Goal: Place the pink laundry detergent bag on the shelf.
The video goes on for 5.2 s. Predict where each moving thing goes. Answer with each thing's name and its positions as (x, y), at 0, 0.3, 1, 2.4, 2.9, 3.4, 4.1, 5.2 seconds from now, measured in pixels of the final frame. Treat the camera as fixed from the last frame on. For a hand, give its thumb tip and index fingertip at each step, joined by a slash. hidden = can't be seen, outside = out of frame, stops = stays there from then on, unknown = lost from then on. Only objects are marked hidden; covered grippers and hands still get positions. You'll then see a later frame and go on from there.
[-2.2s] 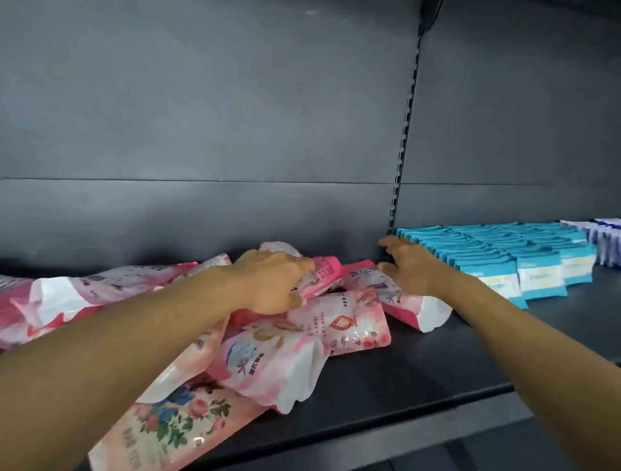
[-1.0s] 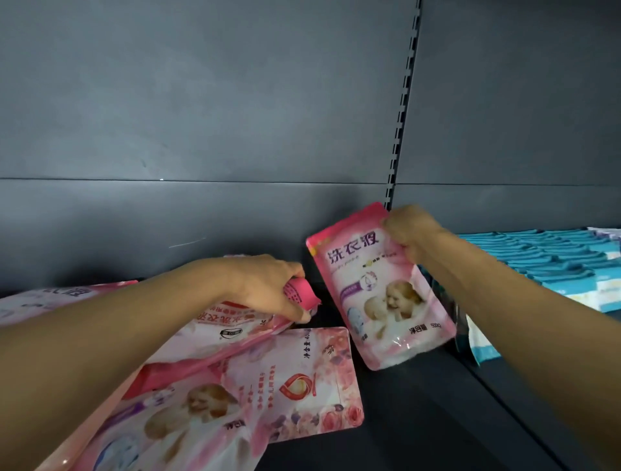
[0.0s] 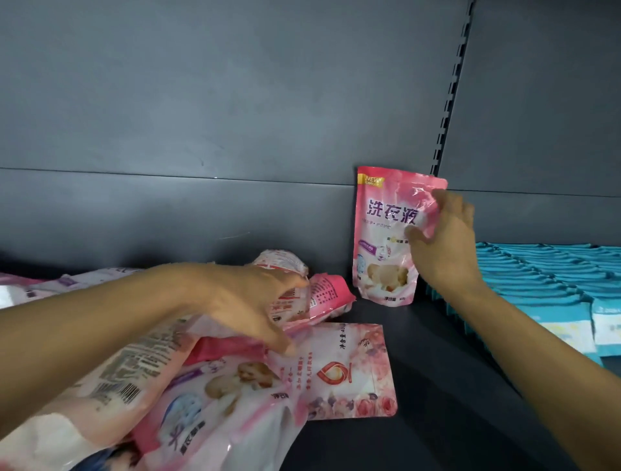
pink detergent pouch with baby picture: (393, 236) (368, 224) (368, 224) (368, 224) (368, 224) (368, 224) (368, 224) hidden
pale pink floral detergent pouch: (279, 286) (267, 280) (264, 229) (266, 224) stops
pink detergent pouch with baby picture: (296, 311) (296, 311) (296, 311) (346, 250) (435, 256) (431, 258) (427, 264) (427, 264)
pale pink floral detergent pouch: (330, 371) (330, 371) (330, 371) (330, 371) (330, 371) (320, 367) (345, 311) (345, 244)
left hand: (297, 350)/(309, 280) (265, 288)/(261, 289) (276, 169)/(277, 177) (228, 292)/(248, 279) (275, 308)/(292, 310) (261, 307)/(263, 316) (339, 211)/(344, 223) (188, 265)/(210, 235)
right hand: (409, 227)/(424, 194) (331, 300)/(322, 273) (303, 211)/(302, 218) (372, 213)/(373, 231) (474, 228)/(463, 229) (453, 245)/(476, 239) (348, 265)/(338, 279) (326, 276)/(347, 225)

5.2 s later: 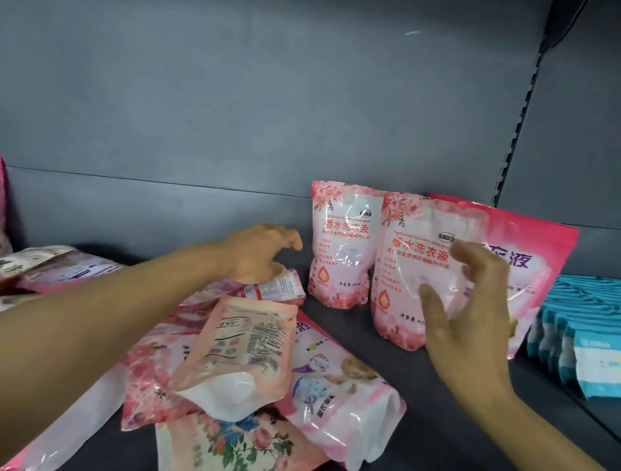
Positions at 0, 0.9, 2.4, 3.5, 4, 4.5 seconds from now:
pink detergent pouch with baby picture: hidden (192, 288) (224, 297) (263, 221) (376, 263) (372, 272)
small peach detergent pouch: (243, 354) (243, 354) (243, 354) (243, 354) (243, 354) (271, 377)
pale pink floral detergent pouch: (272, 289) (276, 288) (278, 291) (256, 295) stops
left hand: (284, 268)/(300, 244) (219, 274)/(195, 287) (207, 262)/(201, 264) (245, 167)/(230, 150) (315, 229)/(317, 210) (260, 332)/(258, 324)
right hand: (420, 286)/(443, 244) (275, 281)/(274, 260) (276, 279)/(276, 271) (302, 209)/(292, 212) (411, 203)/(417, 217) (406, 226)/(415, 239)

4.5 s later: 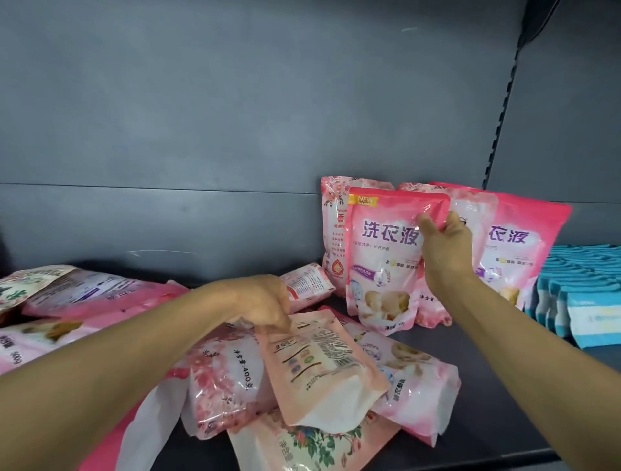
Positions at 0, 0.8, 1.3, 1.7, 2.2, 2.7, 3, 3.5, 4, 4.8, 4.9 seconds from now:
small peach detergent pouch: (320, 369) (418, 289) (537, 288) (531, 297) (542, 298) (542, 298) (542, 298) hidden hidden hidden hidden
pink detergent pouch with baby picture: (403, 374) (403, 374) (403, 374) (400, 373) (396, 373) (408, 380) (447, 340) (536, 301) (543, 301) (550, 299) (562, 298)
left hand: (291, 330)/(286, 323) (412, 206)/(416, 208) (379, 315)/(401, 295) unknown
right hand: (418, 215)/(430, 226) (458, 249)/(441, 262) (574, 264)/(568, 273) (563, 278)/(559, 281) (406, 348)/(402, 345) (400, 332)/(386, 339) (460, 308)/(414, 295) (565, 266)/(569, 257) (614, 249)/(577, 261) (565, 292)/outside (543, 295)/(615, 221)

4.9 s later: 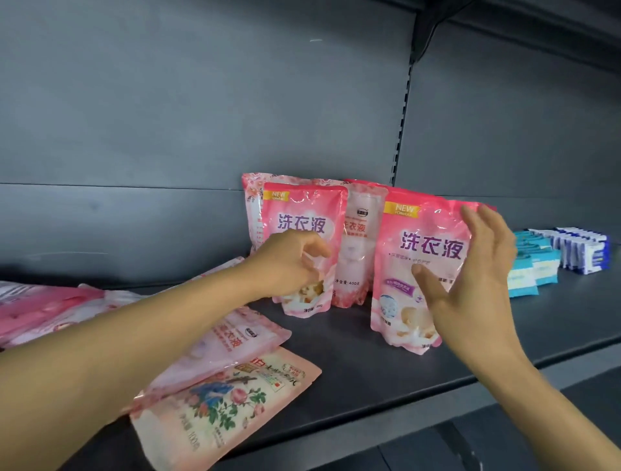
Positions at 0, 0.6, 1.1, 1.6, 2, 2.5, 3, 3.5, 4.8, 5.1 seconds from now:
pale pink floral detergent pouch: (213, 354) (189, 353) (209, 337) (265, 261) (333, 269) (346, 273) (351, 273) (349, 274) (341, 259) (341, 259)
pale pink floral detergent pouch: (199, 280) (198, 289) (202, 287) (190, 291) (202, 282) (187, 246) (223, 248) (223, 251) (228, 238) (228, 238)
left hand: (315, 273)/(334, 254) (170, 311)/(179, 295) (177, 320)/(193, 287) (176, 311)/(175, 292) (167, 282)/(183, 278) (173, 200)/(189, 210) (222, 209)/(230, 219) (250, 193)/(254, 173) (214, 288)/(184, 252) (227, 360)/(229, 321)
right hand: (414, 268)/(456, 205) (260, 317)/(275, 326) (283, 274)/(282, 280) (308, 195)/(309, 202) (374, 193)/(385, 203) (365, 218)/(383, 198) (362, 229)/(379, 210) (358, 227)/(386, 206) (322, 335)/(357, 283) (301, 352)/(301, 349)

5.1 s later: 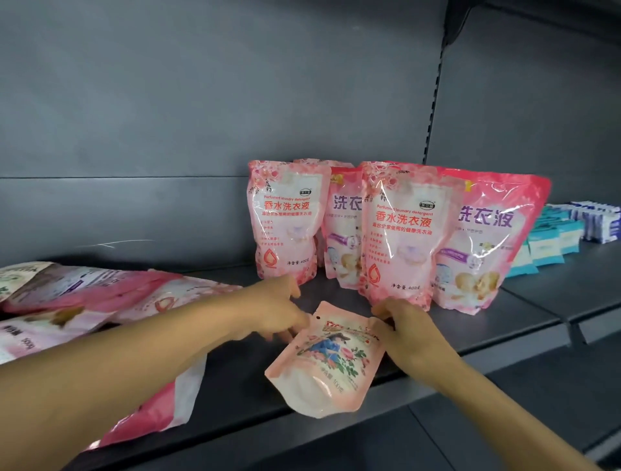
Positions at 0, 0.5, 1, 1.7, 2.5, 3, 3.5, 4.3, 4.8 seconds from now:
small peach detergent pouch: (330, 357) (347, 324) (450, 268) (445, 270) stops
pink detergent pouch with baby picture: (82, 286) (82, 286) (82, 286) (82, 286) (63, 285) (58, 248) (98, 200) (302, 241) (321, 237)
pink detergent pouch with baby picture: (63, 320) (63, 320) (63, 320) (63, 320) (63, 320) (63, 320) (63, 320) (56, 317) (84, 320)
left hand: (313, 323)/(302, 292) (319, 293)/(338, 292) (404, 267)/(411, 269) (381, 301)/(379, 274) (79, 309)/(74, 292) (79, 218)/(50, 230) (79, 125)/(66, 130) (138, 259)/(141, 255) (105, 278)/(105, 286)
right hand: (372, 316)/(368, 314) (384, 305)/(379, 305) (484, 239)/(490, 251) (453, 282)/(470, 236) (196, 278)/(206, 264) (179, 277)/(193, 248) (155, 189)/(158, 179) (336, 169)/(350, 184) (365, 202)/(361, 200)

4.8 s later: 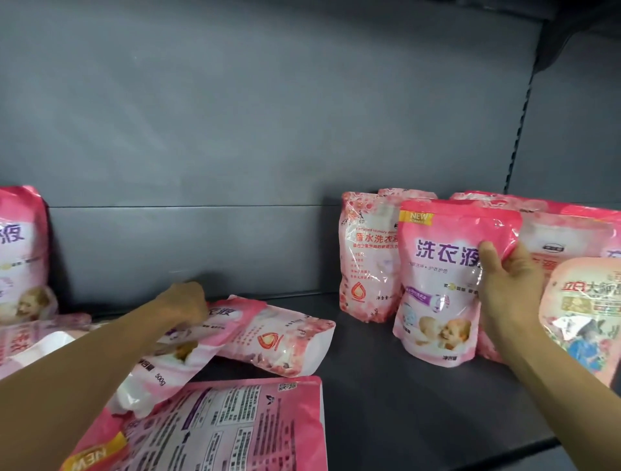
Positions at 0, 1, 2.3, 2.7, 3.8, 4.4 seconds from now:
pink detergent pouch with baby picture: (448, 282) (469, 273) stops
pink detergent pouch with baby picture: (184, 350) (193, 345) (394, 280) (378, 282) stops
pale pink floral detergent pouch: (278, 340) (278, 340) (278, 340) (263, 333) (294, 250) (296, 253)
left hand: (196, 304)/(193, 311) (179, 296)/(179, 304) (256, 273)/(259, 271) (189, 313)/(186, 318) (258, 181)/(272, 180) (266, 194)/(281, 200)
right hand: (482, 241)/(475, 238) (310, 323)/(318, 294) (429, 210)/(421, 223) (411, 229)/(414, 257) (413, 256)/(415, 256) (396, 261)/(403, 254)

